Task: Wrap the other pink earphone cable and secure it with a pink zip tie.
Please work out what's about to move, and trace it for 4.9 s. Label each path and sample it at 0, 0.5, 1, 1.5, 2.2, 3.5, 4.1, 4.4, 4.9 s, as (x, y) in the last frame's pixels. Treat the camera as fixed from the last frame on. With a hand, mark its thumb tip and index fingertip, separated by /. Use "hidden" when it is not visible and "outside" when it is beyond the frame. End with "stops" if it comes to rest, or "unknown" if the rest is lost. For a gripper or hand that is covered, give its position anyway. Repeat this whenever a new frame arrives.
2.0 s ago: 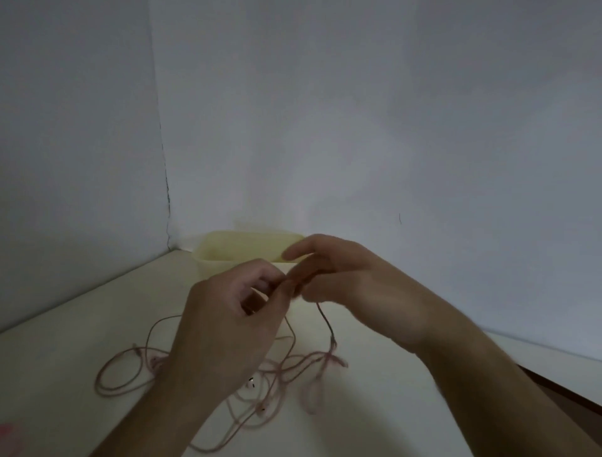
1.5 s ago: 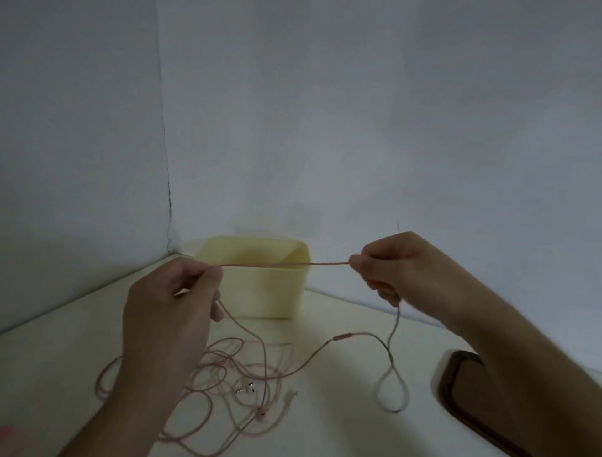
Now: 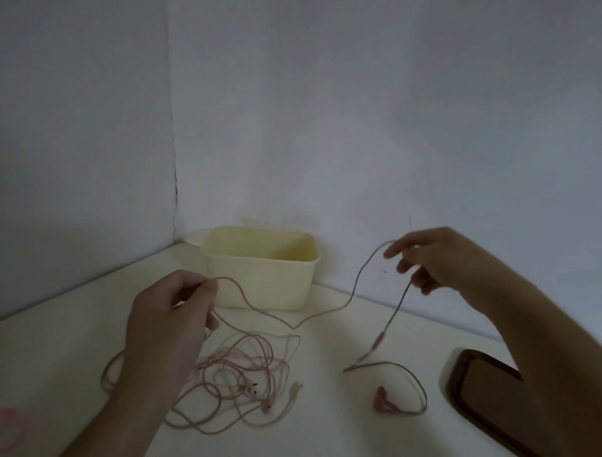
dark pink earphone cable: (293, 326) (284, 336) (298, 255) (301, 317) (266, 355) (220, 347) (234, 341) (264, 341) (268, 332)
left hand: (213, 284)/(218, 298) (270, 295)/(273, 297) (215, 280)/(218, 292) (249, 293)/(249, 300) (163, 327)/(170, 321) (205, 317)/(215, 300) (230, 311)/(227, 318) (216, 288)/(213, 276) (249, 301)/(267, 313)
right hand: (413, 260)/(394, 264) (286, 310)/(272, 303) (478, 195)/(459, 235) (424, 272)/(429, 238) (354, 316)/(354, 324) (221, 360)/(229, 304) (221, 367)/(210, 352) (279, 290)/(273, 318) (271, 275)/(277, 296)

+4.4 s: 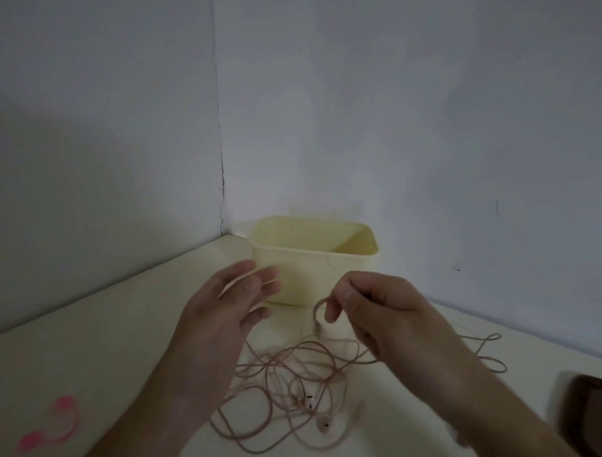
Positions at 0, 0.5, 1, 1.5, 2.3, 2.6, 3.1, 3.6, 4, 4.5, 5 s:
dark pink earphone cable: (325, 351) (327, 338) (294, 346) (293, 320) (334, 346) (323, 344) (286, 332) (321, 336) (294, 309) (318, 327) (288, 311)
left hand: (267, 283)/(262, 268) (305, 300)/(326, 315) (283, 292)/(294, 276) (280, 293)/(286, 272) (309, 320)/(332, 325) (315, 307)/(324, 310) (293, 298)/(303, 291) (308, 302)/(318, 318) (283, 292)/(300, 275) (314, 319)/(332, 335) (279, 289)/(303, 277)
right hand: (342, 288)/(335, 322) (328, 270)/(336, 295) (312, 323)/(309, 343) (300, 332)/(300, 346) (323, 299)/(336, 314) (324, 293)/(328, 317) (288, 341)/(295, 352) (325, 296)/(332, 322) (303, 351)/(294, 363) (322, 308)/(337, 328) (322, 327)/(316, 343)

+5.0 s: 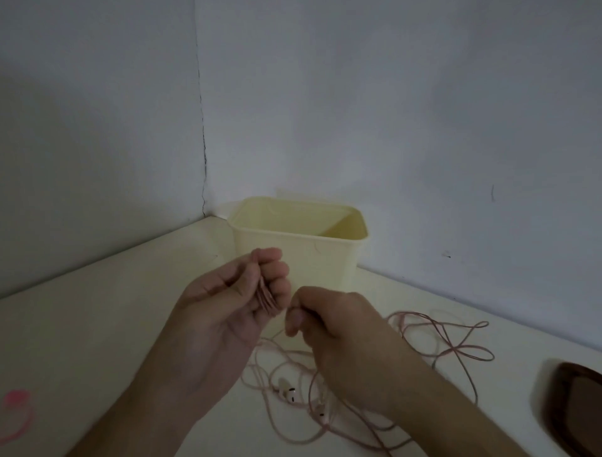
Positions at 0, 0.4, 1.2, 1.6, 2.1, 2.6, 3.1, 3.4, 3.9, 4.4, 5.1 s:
dark pink earphone cable: (268, 300) (289, 299) (328, 272) (339, 352) (299, 318) (281, 295) (302, 327) (280, 286) (299, 322) (342, 280) (380, 237)
left hand: (258, 275)/(285, 262) (287, 301)/(304, 313) (246, 275)/(219, 305) (285, 287)/(255, 330) (284, 282)/(292, 319) (276, 282)/(293, 264) (296, 292)/(302, 330) (267, 282)/(300, 258) (292, 294)/(312, 326) (302, 305)/(302, 332) (257, 283)/(260, 311)
right hand: (305, 316)/(298, 334) (302, 318)/(297, 331) (388, 259)/(399, 286) (362, 301)/(337, 263) (313, 287)/(309, 312) (287, 327)/(296, 351) (320, 288)/(327, 313) (303, 310)/(301, 336) (321, 287)/(333, 327) (390, 220)/(416, 278) (548, 127)/(505, 177)

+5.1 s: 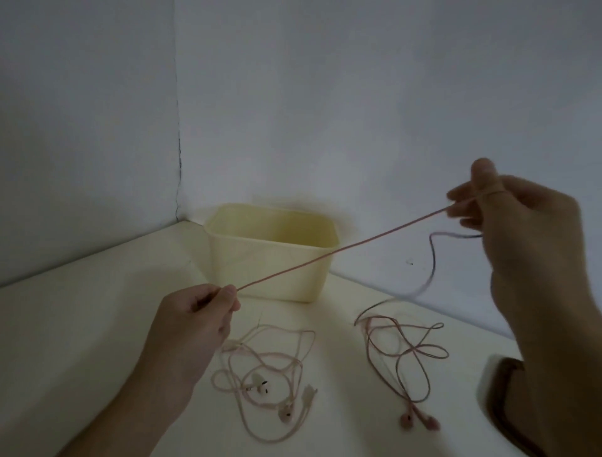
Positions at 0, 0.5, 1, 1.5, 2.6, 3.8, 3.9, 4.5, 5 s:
dark pink earphone cable: (348, 247) (336, 329) (284, 306) (253, 294) (250, 292) (312, 275) (331, 274) (272, 308) (299, 314)
left hand: (232, 289)/(235, 317) (259, 297)/(260, 327) (270, 304)/(279, 327) (243, 295)/(272, 275) (239, 281)/(272, 268) (253, 300)/(228, 333) (256, 301)/(244, 328) (279, 316)/(270, 332) (288, 322)/(296, 351)
right hand: (485, 158)/(453, 197) (370, 331)/(365, 273) (295, 296)/(292, 324) (271, 321)/(270, 349) (275, 338)/(265, 347) (410, 229)/(412, 257) (432, 226)/(434, 261) (308, 317)/(286, 284) (315, 282)/(320, 303)

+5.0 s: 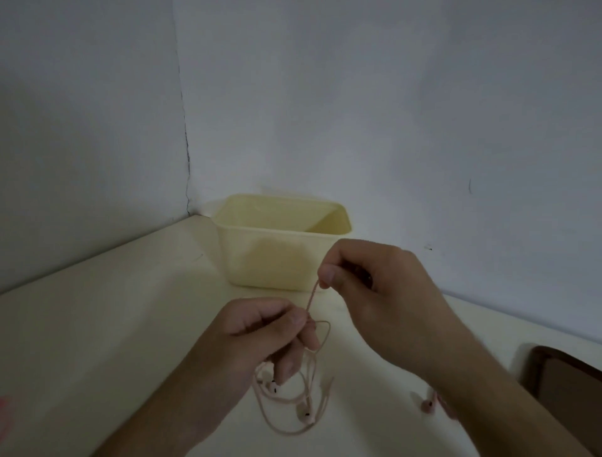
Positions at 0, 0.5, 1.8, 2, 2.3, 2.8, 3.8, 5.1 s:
dark pink earphone cable: (309, 303) (265, 283) (291, 336) (299, 325) (272, 285) (294, 308) (284, 291) (275, 299)
left hand: (298, 311)/(308, 342) (263, 291)/(277, 261) (289, 296)/(310, 329) (292, 299)/(303, 334) (262, 293)/(286, 262) (289, 303)/(307, 316) (277, 298)/(273, 307) (291, 308)/(279, 326)
right hand: (326, 268)/(331, 291) (285, 324)/(296, 341) (306, 300)/(322, 325) (305, 291)/(321, 315) (303, 318)/(295, 334) (308, 303)/(326, 315) (384, 260)/(420, 275) (296, 329)/(284, 287)

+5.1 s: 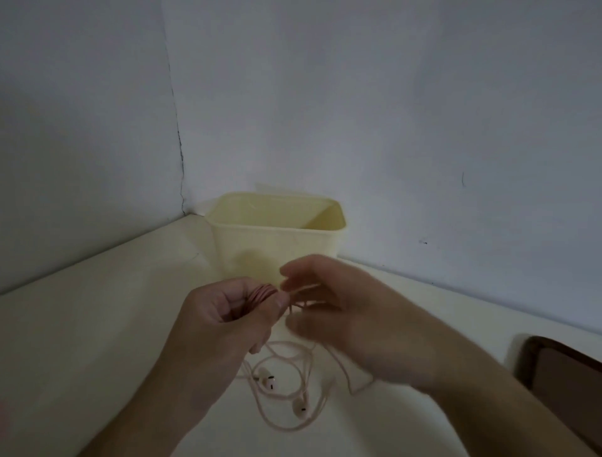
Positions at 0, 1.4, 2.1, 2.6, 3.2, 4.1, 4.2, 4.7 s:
dark pink earphone cable: (268, 296) (250, 291) (270, 297) (281, 299) (255, 278) (256, 270) (271, 280) (293, 316)
left hand: (283, 304)/(272, 323) (271, 294)/(264, 312) (277, 293)/(291, 281) (279, 287)/(298, 311) (254, 283)/(268, 257) (261, 289)/(277, 259) (279, 297)/(302, 282) (273, 291)/(288, 309)
right hand: (289, 325)/(277, 284) (286, 323)/(263, 268) (301, 298)/(300, 320) (278, 311)/(292, 325) (289, 321)/(289, 342) (285, 325)/(298, 343) (287, 322)/(301, 339) (319, 288)/(315, 317)

